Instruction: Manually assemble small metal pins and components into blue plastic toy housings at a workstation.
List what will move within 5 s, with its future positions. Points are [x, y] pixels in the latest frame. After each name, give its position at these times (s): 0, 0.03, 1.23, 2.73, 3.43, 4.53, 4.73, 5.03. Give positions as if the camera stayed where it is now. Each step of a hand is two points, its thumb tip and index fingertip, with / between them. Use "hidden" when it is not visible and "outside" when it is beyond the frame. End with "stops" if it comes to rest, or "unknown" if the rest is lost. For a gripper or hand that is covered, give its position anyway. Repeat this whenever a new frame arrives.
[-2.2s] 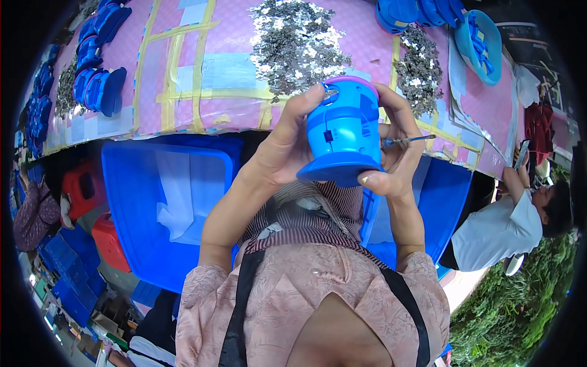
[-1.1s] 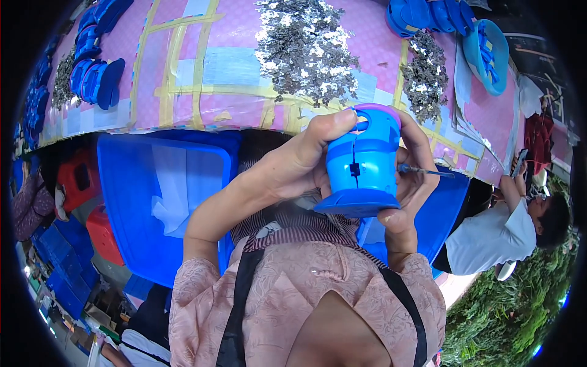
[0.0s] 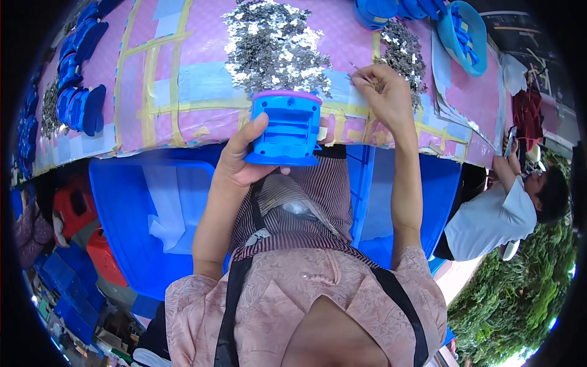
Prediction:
blue toy housing with pink rim: [285, 128] [286, 128] [284, 125] [273, 111] [270, 114] [179, 54] [110, 36] [114, 36]
small thin screwdriver: [364, 76] [369, 76] [360, 117] [354, 67] [341, 80] [327, 92] [325, 73] [327, 75]
left hand: [257, 111]/[297, 107] [257, 110]/[296, 108] [297, 132]/[286, 91] [273, 101]/[281, 86] [285, 110]/[274, 84] [164, 51]/[178, 41] [117, 19]/[127, 33] [106, 23]/[90, 37]
right hand: [363, 74]/[363, 70] [362, 73]/[363, 70] [314, 122]/[321, 112] [336, 52]/[333, 48] [300, 92]/[306, 85] [307, 90]/[303, 84] [319, 65]/[320, 65] outside

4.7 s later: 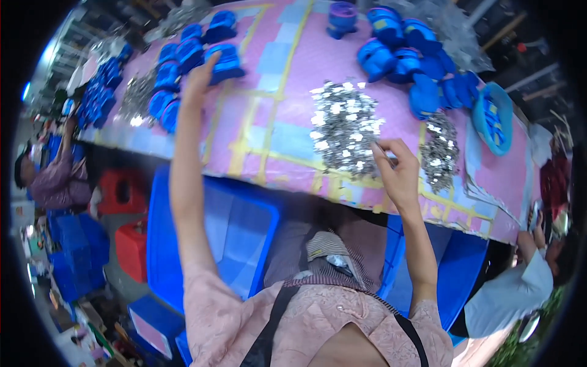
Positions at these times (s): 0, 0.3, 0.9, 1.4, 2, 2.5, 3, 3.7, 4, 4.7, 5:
blue toy housing with pink rim: [405, 64] [417, 63] [343, 137] [350, 174] [381, 186] [375, 178] [369, 176] [364, 175] [366, 180] [363, 176] [345, 165]
small thin screwdriver: [387, 153] [388, 155] [390, 159] [391, 163] [389, 185] [387, 200] [393, 198] [413, 182] [393, 202] [390, 189] [373, 143]
small blue battery cover with tape: hidden hidden [341, 121] [353, 163] [480, 120] hidden hidden hidden hidden hidden hidden
left hand: [232, 51]/[234, 67] [222, 50]/[204, 53] [323, 125]/[351, 128] [328, 150]/[357, 159] [337, 162]/[358, 167] [353, 157]/[357, 158] [344, 154]/[346, 149] [327, 154]/[341, 147] [326, 153]/[344, 151] [322, 153]/[360, 165] [322, 159]/[348, 154]
right hand: [384, 147]/[384, 146] [389, 71]/[406, 68] [367, 171]/[369, 132] [399, 172]/[374, 149] [482, 121]/[476, 133] [370, 198]/[375, 207] [377, 188]/[375, 188] [383, 178]/[378, 173] [369, 206]/[387, 154] [364, 192]/[377, 148] [368, 144]/[371, 137]

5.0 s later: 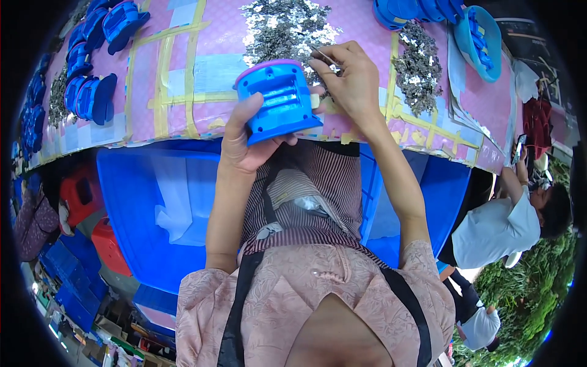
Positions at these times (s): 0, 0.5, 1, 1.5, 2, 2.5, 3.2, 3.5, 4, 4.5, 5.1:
blue toy housing with pink rim: [277, 101] [288, 102] [306, 107] [317, 105] [324, 110] [323, 110] [317, 116] [280, 90] [137, 40] [133, 16] [123, 21]
blue toy housing with pink rim: outside outside outside outside outside outside outside outside outside outside [283, 90]
small thin screwdriver: [326, 59] [372, 75] [370, 73] [368, 113] [409, 64] [380, 125] [378, 104] [369, 106] hidden hidden [339, 59]
left hand: [253, 92]/[292, 77] [304, 99]/[290, 69] [322, 105]/[298, 70] [334, 103]/[308, 71] [339, 105]/[330, 83] [341, 110]/[319, 74] [342, 136]/[313, 81] [273, 82]/[266, 67] [139, 34]/[112, 41] [164, 16]/[126, 4] [265, 73]/[300, 69]
right hand: [319, 61]/[322, 52] [321, 82]/[321, 76] [329, 87]/[332, 85] [349, 90]/[350, 81] [396, 63]/[398, 57] [354, 108]/[357, 95] [342, 112]/[352, 89] [349, 98]/[359, 90] outside outside [324, 95]/[304, 41]

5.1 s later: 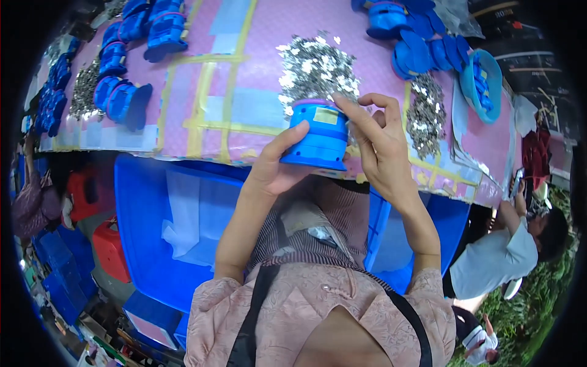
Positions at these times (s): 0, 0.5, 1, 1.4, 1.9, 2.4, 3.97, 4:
blue toy housing with pink rim: [317, 134] [335, 158] [338, 156] [335, 144] [322, 137] [322, 140] [355, 171] [347, 170]
small thin screwdriver: [365, 112] [398, 138] [391, 149] [385, 157] [378, 166] [374, 172] hidden hidden
small blue battery cover with tape: [325, 117] [346, 143] [460, 85] hidden hidden hidden hidden hidden
left hand: [304, 118]/[329, 115] [324, 133]/[346, 134] [320, 139]/[340, 136] [328, 120]/[330, 118] [329, 120]/[315, 112] [339, 127]/[303, 107] [311, 135]/[352, 156] [309, 136]/[348, 152]
right hand: [349, 140]/[339, 94] [396, 146]/[371, 125] [466, 89]/[459, 98] [371, 151]/[374, 155] [355, 152]/[352, 147] [352, 152]/[350, 142] [355, 198]/[382, 126] [352, 191]/[375, 124]

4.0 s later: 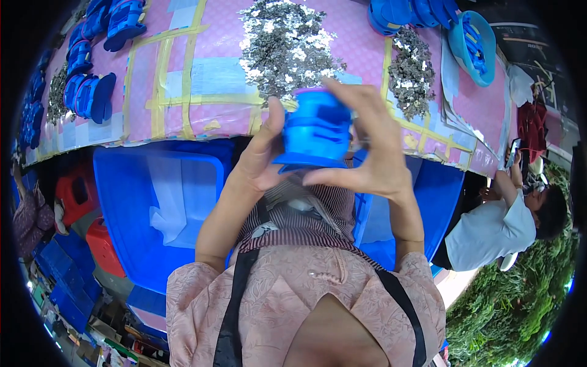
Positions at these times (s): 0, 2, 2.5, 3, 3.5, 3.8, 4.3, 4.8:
blue toy housing with pink rim: [316, 130] [295, 101] [296, 102] [297, 100] [296, 103] [291, 104] [286, 110] [285, 117]
small thin screwdriver: hidden hidden hidden hidden [373, 114] [383, 104] [366, 124] [368, 129]
left hand: [269, 96]/[321, 112] [311, 103]/[285, 68] [305, 100]/[293, 75] [297, 90]/[302, 75] [305, 98]/[298, 77] [297, 97]/[293, 78] [297, 107]/[286, 79] [306, 122]/[286, 73]
right hand: [325, 155]/[346, 75] [381, 55]/[385, 50] [407, 48]/[410, 46] [392, 58]/[393, 50] [338, 95]/[334, 80] [333, 95]/[329, 85] [327, 107]/[324, 93] [327, 111]/[325, 98]

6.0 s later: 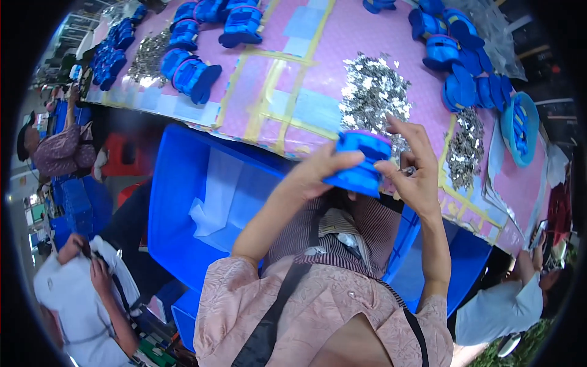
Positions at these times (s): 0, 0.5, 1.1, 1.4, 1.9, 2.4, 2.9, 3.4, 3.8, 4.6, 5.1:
blue toy housing with pink rim: [360, 162] [242, 58] [250, 58] stops
blue toy housing with pink rim: [458, 90] [457, 87] [375, 162] [374, 169] [382, 171] [374, 163] [375, 158] [372, 149] [368, 146] [392, 176] [380, 160]
small thin screwdriver: [406, 171] [416, 169] [427, 167] [432, 166] [425, 177] [418, 187] [412, 196] [422, 184] [441, 174] [413, 197] [456, 152]
small blue battery cover with tape: hidden hidden [391, 151] [389, 156] [399, 167] [512, 115] hidden hidden hidden hidden hidden
left hand: [355, 148]/[366, 136] [226, 54]/[213, 55] [369, 133]/[392, 146] [367, 141]/[393, 155] [375, 138]/[399, 152] [376, 147]/[383, 141] [381, 131]/[380, 136] [385, 137]/[367, 120] [352, 122]/[362, 122] [366, 135]/[397, 153] [390, 153]/[395, 145]
right hand: [383, 155]/[389, 124] [453, 79]/[475, 79] [408, 175]/[412, 144] [430, 176]/[415, 143] [400, 190]/[412, 160] [511, 121]/[501, 123] [392, 180]/[393, 187] [400, 166]/[401, 158] [409, 170]/[412, 143] [395, 195]/[430, 143] [442, 137]/[445, 133]

